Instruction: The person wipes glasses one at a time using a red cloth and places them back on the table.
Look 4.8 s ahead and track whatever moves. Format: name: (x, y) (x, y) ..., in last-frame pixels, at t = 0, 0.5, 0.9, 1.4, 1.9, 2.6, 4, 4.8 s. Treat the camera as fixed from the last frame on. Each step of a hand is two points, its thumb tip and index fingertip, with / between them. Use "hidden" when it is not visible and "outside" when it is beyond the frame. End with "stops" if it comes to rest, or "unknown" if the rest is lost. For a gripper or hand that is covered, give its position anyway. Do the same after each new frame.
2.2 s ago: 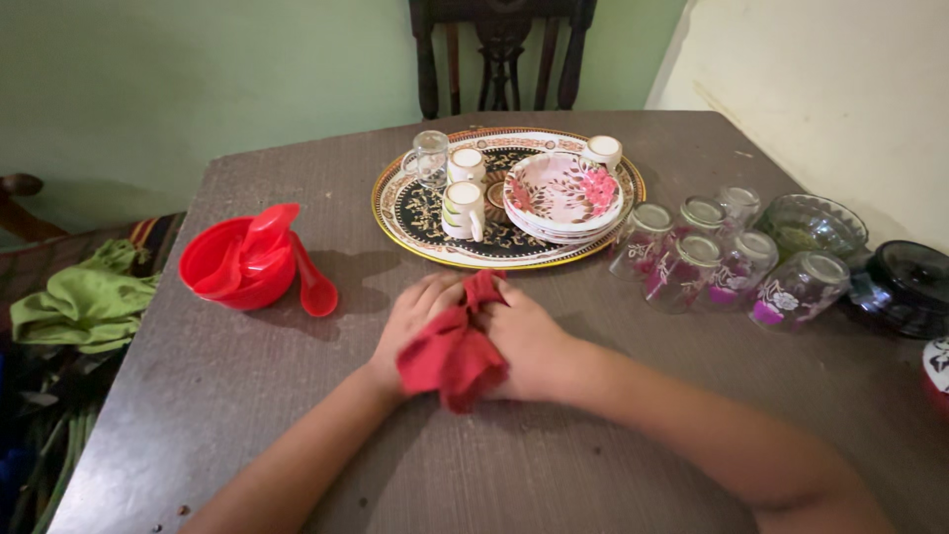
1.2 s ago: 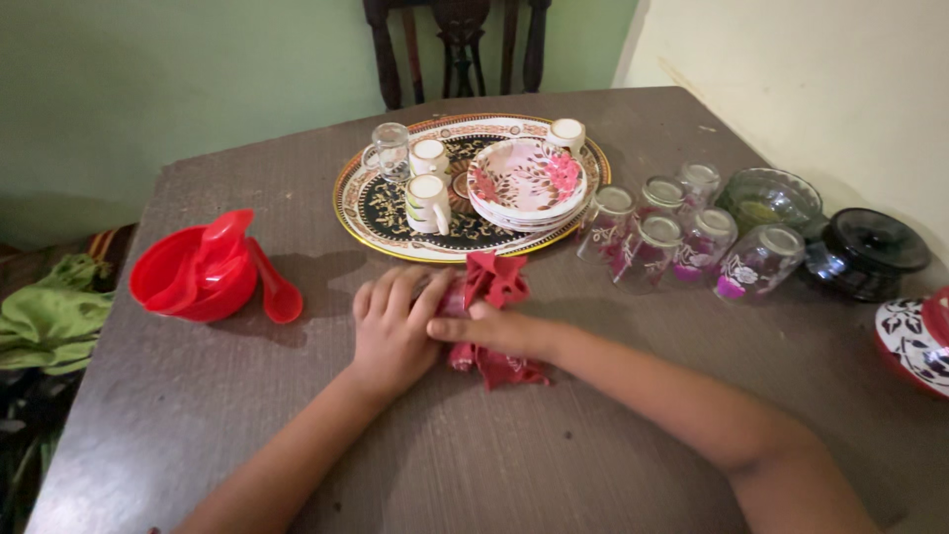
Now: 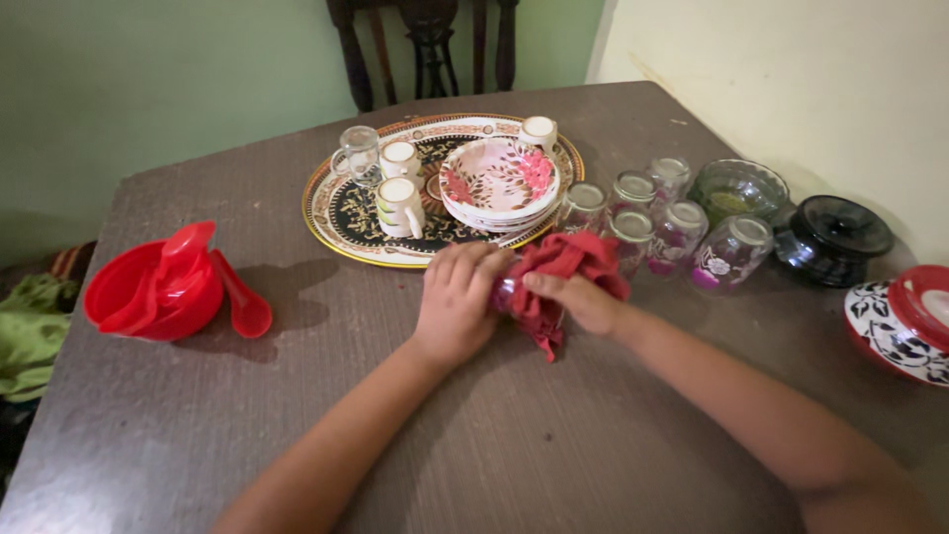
red cloth: (566, 276) (562, 277) (571, 291) (566, 305) (556, 293) (555, 279) (550, 268) (555, 301)
drinking glass with purple floral print: (507, 289) (503, 282) (509, 307) (513, 307) (499, 306) (490, 284) (481, 276) (507, 316)
left hand: (497, 293)/(507, 254) (492, 291)/(504, 244) (502, 312)/(524, 276) (501, 310)/(525, 279) (490, 292)/(512, 259) (483, 284)/(494, 241) (486, 293)/(475, 235) (504, 321)/(514, 272)
right hand: (524, 276)/(518, 287) (550, 269)/(519, 271) (525, 339)/(548, 350) (552, 313)/(515, 297) (509, 350)/(513, 343) (505, 352)/(505, 283) (502, 337)/(502, 292) (494, 384)/(492, 299)

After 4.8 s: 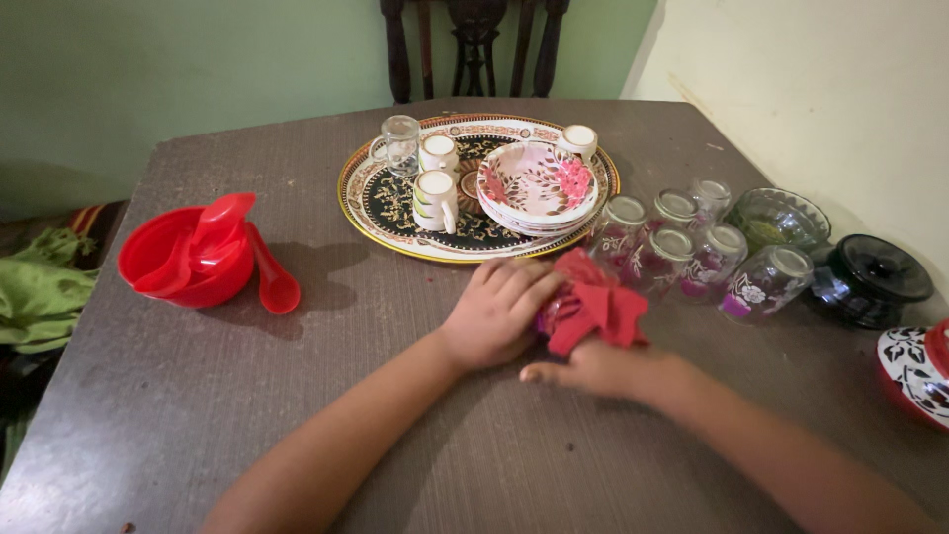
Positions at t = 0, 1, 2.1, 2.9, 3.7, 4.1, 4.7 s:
red cloth: (595, 306) (597, 297) (590, 294) (594, 313) (586, 292) (593, 291) (620, 282)
drinking glass with purple floral print: (547, 316) (555, 308) (546, 303) (549, 320) (537, 289) (546, 300) (537, 277)
left hand: (541, 321)/(561, 273) (543, 330)/(563, 272) (539, 318)/(557, 260) (541, 345)/(567, 280) (530, 301)/(545, 247) (531, 319)/(557, 259) (533, 297)/(532, 228)
right hand: (526, 383)/(530, 297) (529, 334)/(530, 305) (525, 334)/(518, 292) (520, 369)/(519, 297) (592, 268)/(558, 262) (578, 270)/(551, 266) (581, 285)/(574, 285)

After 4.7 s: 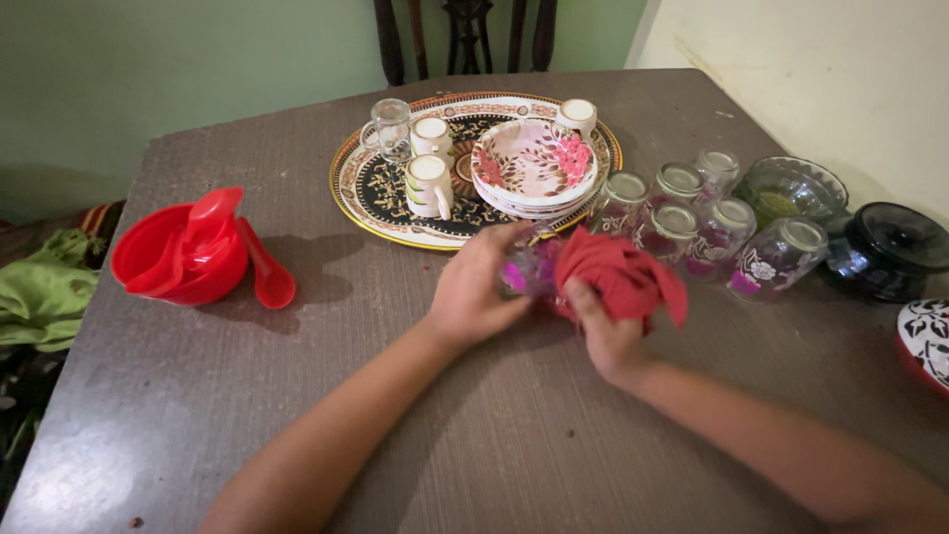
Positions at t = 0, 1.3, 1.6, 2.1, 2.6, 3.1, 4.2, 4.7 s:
red cloth: (617, 276) (604, 370) (604, 370) (604, 370) (604, 370) (603, 364) (557, 268) (547, 278)
drinking glass with purple floral print: (531, 273) (531, 296) (531, 296) (528, 282) (527, 284) (524, 271) (543, 298) (544, 301)
left hand: (529, 294)/(524, 224) (533, 329)/(533, 253) (533, 330)/(539, 252) (545, 323)/(520, 229) (544, 317)/(531, 260) (548, 307)/(504, 223) (553, 338)/(541, 246) (546, 340)/(547, 258)
right hand: (576, 280)/(569, 280) (570, 310)/(556, 299) (574, 310)/(557, 297) (580, 301)/(557, 283) (573, 299)/(557, 284) (578, 355)/(576, 300) (555, 369)/(551, 299) (522, 345)/(562, 311)

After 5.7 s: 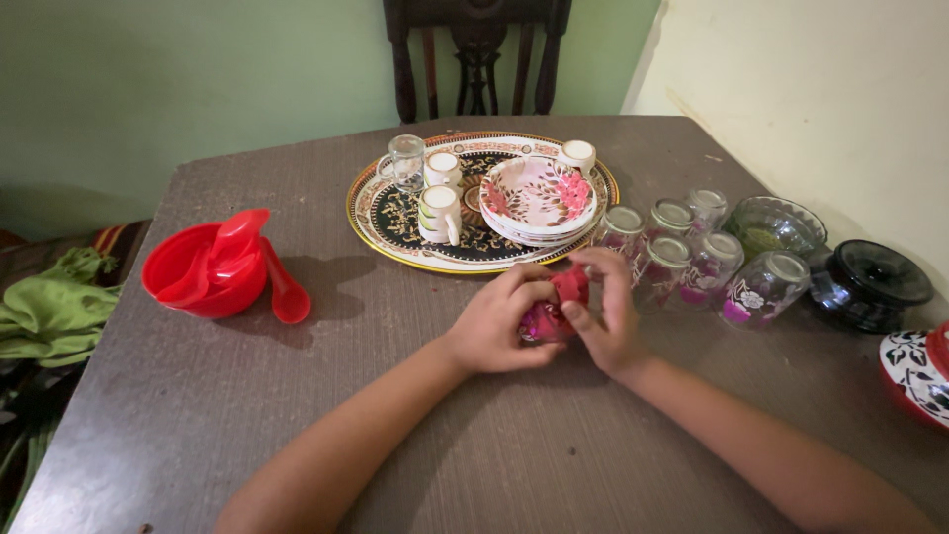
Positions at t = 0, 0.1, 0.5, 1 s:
red cloth: (559, 303) (555, 303) (540, 291) (539, 299)
left hand: (556, 352)/(553, 290) (557, 349)/(549, 286) (549, 333)/(524, 281) (552, 342)/(532, 282)
right hand: (569, 308)/(585, 261) (566, 304)/(567, 263) (580, 301)/(565, 268) (562, 339)/(553, 293)

